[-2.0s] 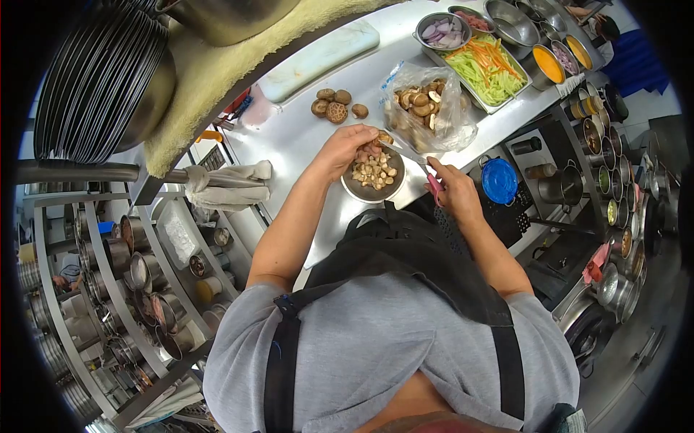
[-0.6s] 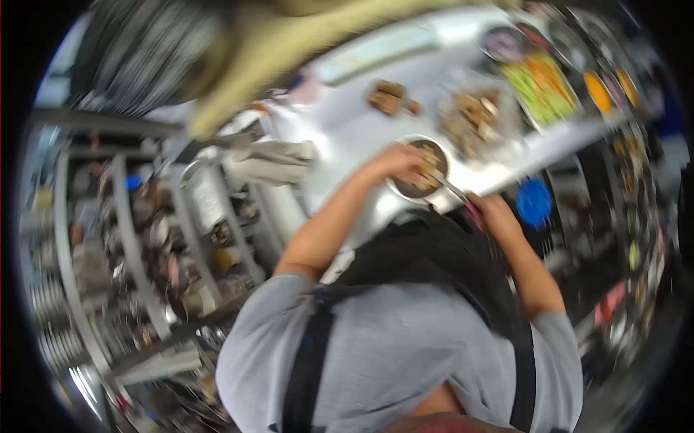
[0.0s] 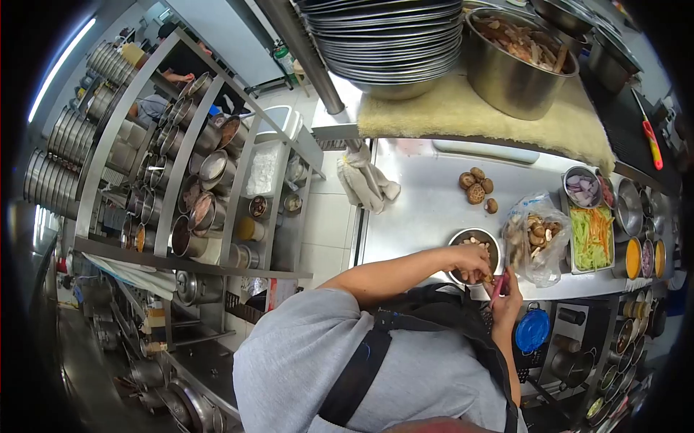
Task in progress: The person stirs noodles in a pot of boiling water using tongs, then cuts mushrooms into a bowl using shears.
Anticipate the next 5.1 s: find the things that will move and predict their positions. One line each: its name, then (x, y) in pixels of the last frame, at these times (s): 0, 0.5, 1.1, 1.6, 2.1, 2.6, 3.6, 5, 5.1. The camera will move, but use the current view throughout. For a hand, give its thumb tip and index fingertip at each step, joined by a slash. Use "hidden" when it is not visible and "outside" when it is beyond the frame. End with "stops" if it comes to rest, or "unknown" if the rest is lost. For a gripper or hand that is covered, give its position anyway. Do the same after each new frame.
pink-handled kitchen shears: (499, 284) (497, 259) (510, 255) (501, 256) (498, 252) (492, 274) (510, 308) (503, 280) (499, 284)
brown shiitake mushroom: (486, 277) (487, 280) (488, 276) (489, 270) (472, 227) (499, 222) hidden hidden hidden
small brown shiitake mushroom: (491, 206) (491, 206) (491, 206) (491, 206) (491, 206) (491, 206) (491, 206) (494, 236) (488, 246)
left hand: (487, 268)/(485, 270) (492, 271)/(490, 278) (495, 270)/(495, 273) (489, 271)/(496, 262) (472, 230)/(477, 218) (497, 227)/(495, 211) (533, 180)/(532, 171) (494, 245)/(495, 244) (489, 255)/(489, 252)
right hand: (485, 284)/(505, 266) (489, 276)/(503, 256) (497, 269)/(503, 250) (492, 266)/(500, 248) (485, 264)/(502, 250) (478, 291)/(491, 270) (495, 320)/(510, 307) (498, 295)/(511, 278) (492, 297)/(506, 280)

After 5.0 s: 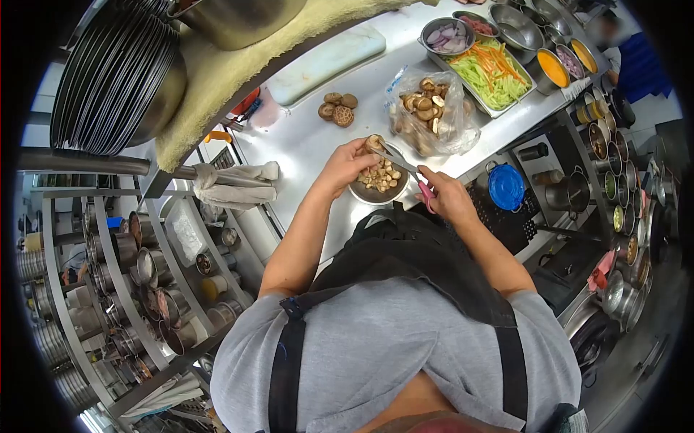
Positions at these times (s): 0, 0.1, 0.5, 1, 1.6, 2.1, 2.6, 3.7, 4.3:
pink-handled kitchen shears: (415, 174) (414, 181) (412, 200) (418, 192) (428, 189) (450, 186) (484, 172) (483, 131) (455, 166)
small brown shiitake mushroom: (374, 143) (378, 154) (379, 182) (366, 155) (401, 146) (392, 134) hidden hidden hidden
left hand: (376, 151)/(380, 149) (382, 163)/(382, 159) (383, 186)/(380, 185) (369, 157)/(365, 152) (398, 147)/(394, 140) (417, 92)/(414, 83) (388, 128)/(380, 123) (335, 92)/(338, 82) (327, 86)/(333, 85)
right hand: (421, 192)/(422, 167) (417, 197)/(419, 173) (415, 214)/(418, 201) (413, 219)/(420, 189) (422, 210)/(428, 185) (443, 206)/(452, 186) (467, 180)/(483, 167) (465, 142)/(479, 123) (440, 189)/(458, 154)

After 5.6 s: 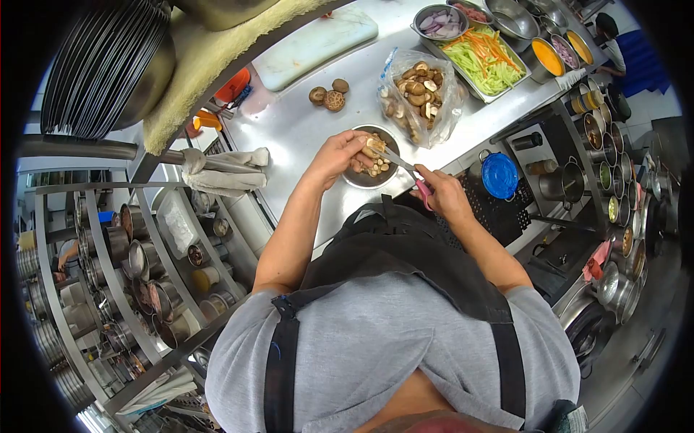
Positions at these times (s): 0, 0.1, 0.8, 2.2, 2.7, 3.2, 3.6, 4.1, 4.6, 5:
pink-handled kitchen shears: (412, 172) (412, 173) (408, 188) (424, 164) (429, 160) (437, 141) (459, 198) (469, 208) (477, 217) (448, 198)
brown shiitake mushroom: (373, 146) (375, 147) (373, 164) (414, 123) (413, 115) (413, 86) hidden hidden hidden hidden
left hand: (364, 135)/(371, 137) (368, 137)/(375, 140) (371, 156)/(374, 164) (412, 122)/(410, 110) (411, 112)/(409, 106) (412, 80)/(409, 80) (426, 91)/(434, 79) (426, 86)/(429, 76) (320, 87)/(320, 86) (333, 81)/(335, 75)
right hand: (416, 189)/(419, 166) (415, 190)/(418, 166) (413, 200)/(412, 193) (414, 194)/(420, 159) (417, 179)/(424, 154) (425, 155)/(430, 143) (447, 206)/(456, 193) (470, 226)/(474, 229) (470, 211)/(482, 197) (437, 195)/(448, 170)

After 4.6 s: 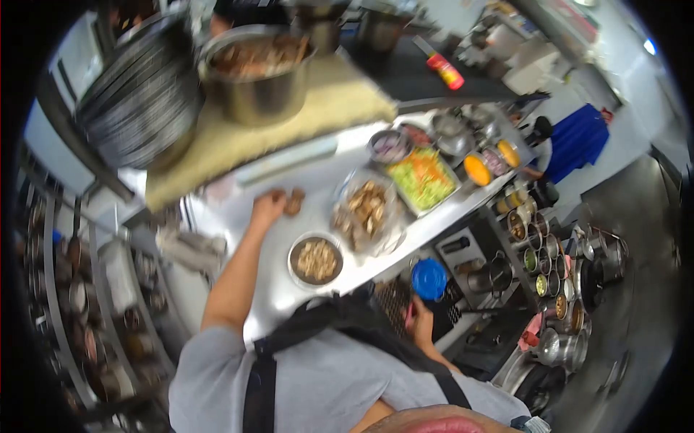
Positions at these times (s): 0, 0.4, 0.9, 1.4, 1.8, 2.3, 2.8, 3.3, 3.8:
pink-handled kitchen shears: (410, 312) (385, 297) (357, 265) (355, 274) (346, 287) (353, 286) (347, 274) (359, 267) (370, 247)
brown shiitake mushroom: (297, 195) (298, 192) (306, 207) (323, 245) (316, 265) (308, 252) (336, 239) (350, 232) (361, 206)
left hand: (286, 192)/(284, 191) (294, 188)/(297, 183) (304, 195)/(306, 202) (318, 238)/(324, 238) (321, 263)/(319, 264) (310, 255)/(311, 243) (332, 241)/(329, 233) (346, 232)/(344, 226) (360, 204)/(355, 205)
right hand: (403, 308)/(413, 296) (375, 294)/(385, 274) (357, 279)/(361, 259) (359, 283)/(361, 264) (348, 297)/(350, 286) (349, 300)/(353, 282) (339, 293)/(344, 265) (346, 278)/(353, 258) (359, 257)/(364, 248)

